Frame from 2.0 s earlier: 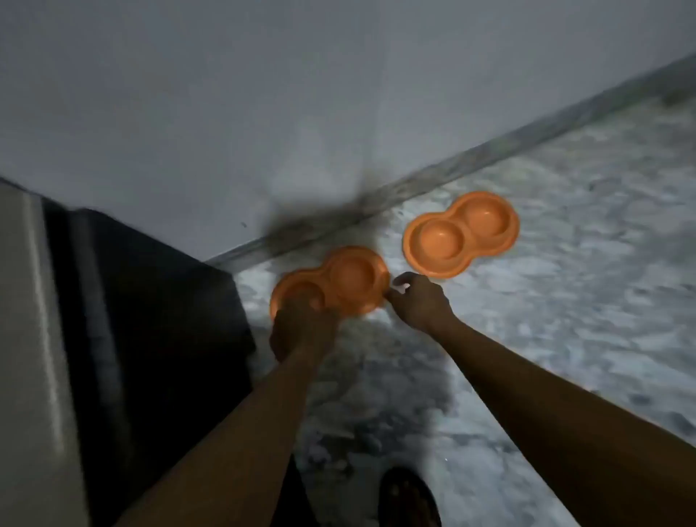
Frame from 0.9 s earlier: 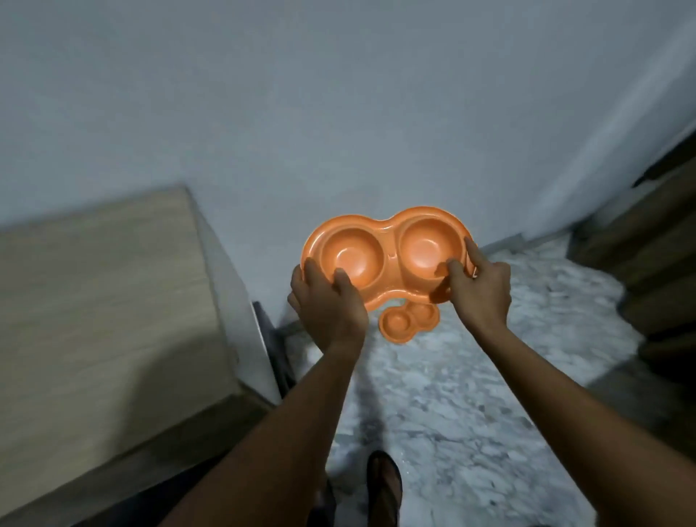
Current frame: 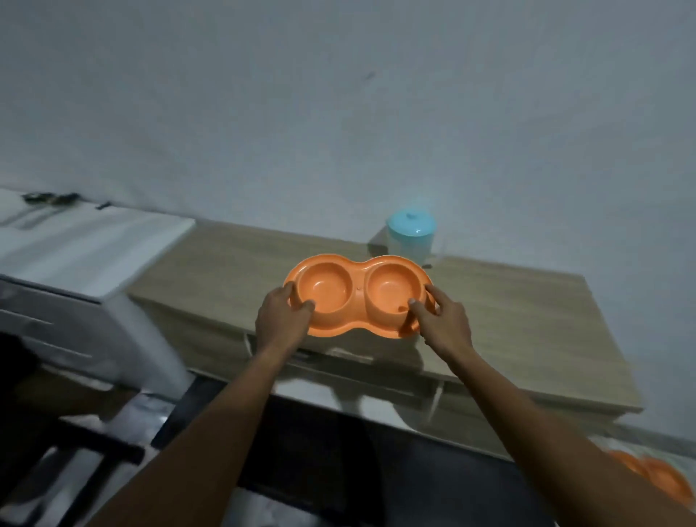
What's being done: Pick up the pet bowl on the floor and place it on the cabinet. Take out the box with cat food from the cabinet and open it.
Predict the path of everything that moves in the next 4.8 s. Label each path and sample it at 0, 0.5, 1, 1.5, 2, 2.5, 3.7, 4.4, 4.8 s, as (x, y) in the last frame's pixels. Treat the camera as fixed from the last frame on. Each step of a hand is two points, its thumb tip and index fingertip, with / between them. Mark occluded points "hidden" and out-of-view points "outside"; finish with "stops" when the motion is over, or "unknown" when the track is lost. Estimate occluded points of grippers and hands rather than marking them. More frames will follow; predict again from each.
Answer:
orange double pet bowl: (360, 294) (307, 293) (333, 297) stops
clear plastic cat food box: hidden hidden hidden (276, 349) (291, 351) (277, 370) (274, 259) (288, 255) (286, 252)
clear box lid with blue rim: hidden hidden hidden hidden (296, 341) (284, 361) (281, 255) (295, 251) (293, 248)
left hand: (312, 299)/(301, 288) (268, 286)/(267, 279) (294, 293)/(290, 284) (251, 386)/(255, 373) (273, 353)/(273, 357) (260, 371)/(257, 366) (253, 251)/(258, 250) (272, 245)/(277, 244) (272, 234)/(276, 227)
right hand: (409, 295)/(424, 283) (337, 295)/(360, 293) (358, 303)/(382, 307) (303, 405)/(309, 393) (301, 361)/(319, 345) (292, 380)/(297, 363) (298, 257)/(302, 254) (313, 257)/(314, 251) (305, 246)/(324, 247)

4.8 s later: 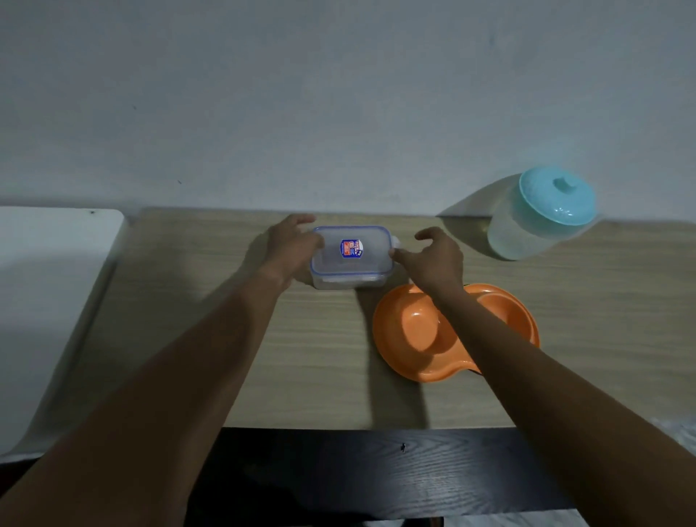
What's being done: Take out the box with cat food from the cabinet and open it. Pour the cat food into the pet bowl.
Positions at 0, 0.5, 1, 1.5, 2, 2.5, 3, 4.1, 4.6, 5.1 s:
clear plastic cat food box: (351, 265) (333, 272) (328, 274) (326, 275) (326, 275) (326, 275) (330, 270) (506, 292) (503, 300) (503, 297)
clear box lid with blue rim: (351, 250) (333, 259) (328, 262) (324, 294) (322, 358) (316, 359) stops
left hand: (319, 237)/(315, 218) (333, 237)/(326, 252) (331, 247)/(325, 250) (308, 286)/(306, 272) (303, 412)/(306, 397) (304, 312)/(297, 307) (294, 279)/(303, 277) (446, 375)/(407, 314) (441, 373)/(398, 314) (439, 372)/(397, 314)
right hand: (386, 252)/(410, 245) (341, 270)/(354, 281) (339, 282)/(339, 294) (361, 311)/(349, 311) (354, 346)/(353, 315) (362, 296)/(367, 289) (373, 268)/(367, 274) (522, 286)/(538, 239) (512, 296)/(522, 244) (511, 295)/(525, 244)

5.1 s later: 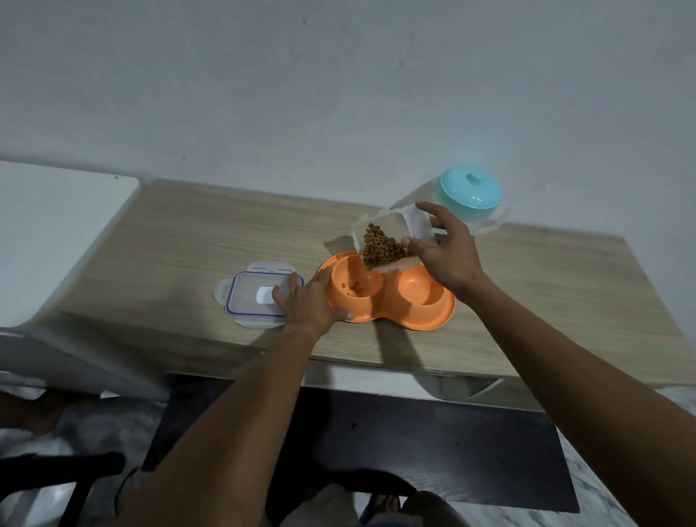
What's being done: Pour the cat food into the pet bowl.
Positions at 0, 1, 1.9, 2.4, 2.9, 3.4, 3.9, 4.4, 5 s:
clear plastic cat food box: (389, 237) (388, 236) (393, 239) (397, 234) (352, 223) (350, 215) (368, 223) (375, 227) (382, 218)
right hand: (400, 240)/(415, 204) (400, 238)/(413, 202) (404, 241)/(416, 204) (413, 231)/(429, 204) (373, 215)/(375, 212) (377, 206)/(379, 191) (385, 232)/(388, 199) (392, 236)/(394, 201) (406, 216)/(415, 203)

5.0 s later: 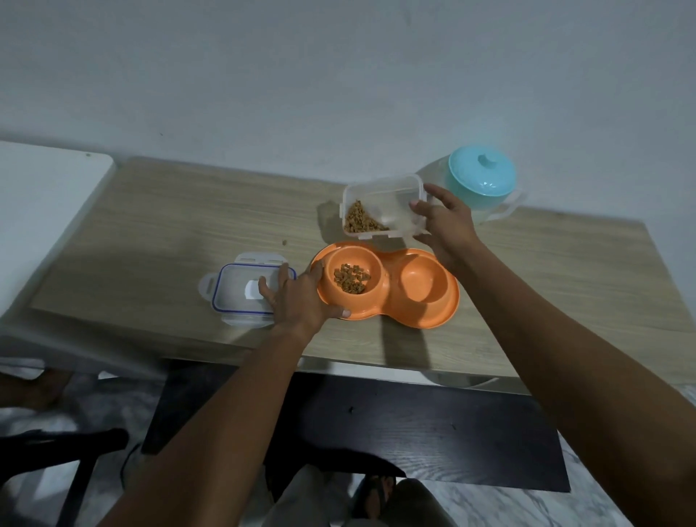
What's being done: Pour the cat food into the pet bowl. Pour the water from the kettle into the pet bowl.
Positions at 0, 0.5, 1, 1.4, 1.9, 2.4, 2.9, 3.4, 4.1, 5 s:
clear plastic cat food box: (383, 208) (322, 200) stops
water pitcher with blue lid: (478, 183) (478, 183) (478, 183) (478, 183) (478, 183) (478, 183) (478, 183) (478, 183) (478, 183) (516, 206)
left hand: (354, 309)/(323, 262) (349, 304)/(328, 248) (348, 303)/(324, 250) (375, 307)/(337, 259) (376, 302)/(340, 256) (310, 302)/(277, 255) (294, 302)/(271, 262) (306, 306)/(273, 266) (415, 300)/(372, 251) (425, 299)/(383, 247)
right hand: (410, 205)/(419, 189) (347, 193)/(357, 196) (344, 196)/(359, 204) (400, 242)/(400, 230) (426, 263)/(424, 251) (305, 237)/(307, 238) (289, 237)/(293, 236) (313, 263)/(317, 262) (501, 229)/(510, 223) (563, 186)/(541, 215)

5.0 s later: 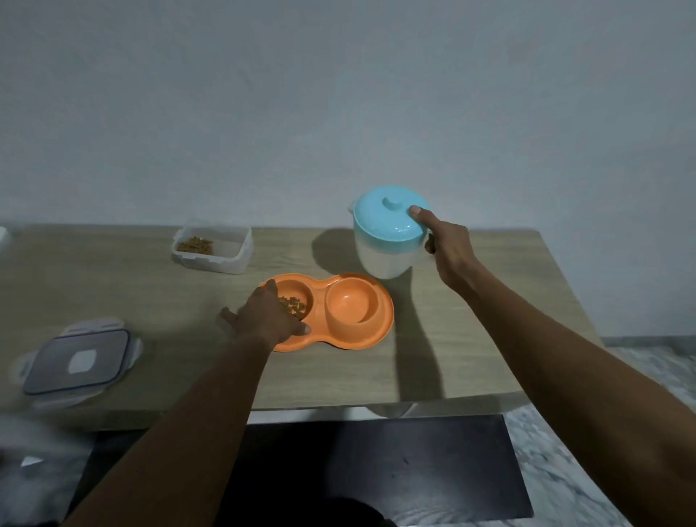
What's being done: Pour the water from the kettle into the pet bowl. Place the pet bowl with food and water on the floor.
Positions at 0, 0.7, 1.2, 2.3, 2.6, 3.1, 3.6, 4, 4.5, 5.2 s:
orange double pet bowl: (322, 312) (322, 312) (322, 312) (322, 312) (322, 312) (322, 312) (322, 312) (322, 312) (319, 310) (501, 338)
water pitcher with blue lid: (389, 230) (421, 292) (420, 297) (427, 294) (428, 292) (428, 292) (399, 246) (358, 221) (352, 220) (352, 220)
left hand: (313, 332)/(273, 284) (314, 332)/(272, 281) (313, 332)/(272, 283) (314, 333)/(273, 282) (314, 333)/(273, 283) (315, 334)/(273, 282) (317, 333)/(273, 283) (283, 303)/(268, 286) (264, 302)/(254, 295) (455, 329)/(429, 311)
right hand: (411, 208)/(413, 236) (428, 263)/(464, 290) (418, 270)/(458, 293) (428, 268)/(454, 294) (433, 266)/(455, 293) (431, 265)/(469, 288) (417, 224)/(430, 243) (374, 205)/(378, 223) (382, 295)/(392, 304) (576, 339)/(567, 330)

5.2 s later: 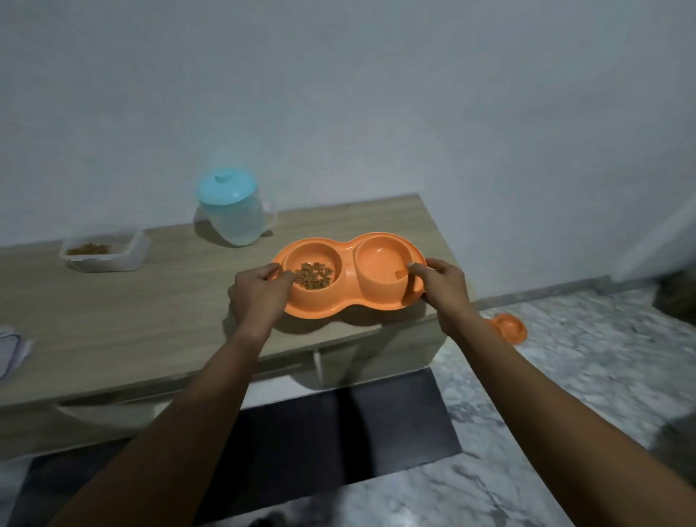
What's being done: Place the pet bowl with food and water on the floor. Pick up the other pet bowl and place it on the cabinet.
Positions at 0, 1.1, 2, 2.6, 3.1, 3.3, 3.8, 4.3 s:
orange double pet bowl: (348, 274) (496, 301) (442, 346) stops
orange double pet bowl: (505, 329) (505, 329) (505, 329) (479, 347) (497, 324) (513, 304) (463, 245) (304, 277)
left hand: (294, 268)/(279, 260) (475, 305)/(467, 301) (454, 335)/(439, 332) (486, 336)/(481, 335) (523, 289)/(508, 286) (553, 264)/(537, 258) (559, 247)/(523, 225) (287, 338)/(236, 302)
right hand: (405, 263)/(414, 262) (526, 302)/(527, 301) (471, 335)/(475, 331) (520, 328)/(527, 328) (569, 296)/(574, 299) (614, 273)/(618, 275) (653, 230)/(642, 227) (392, 279)/(403, 267)

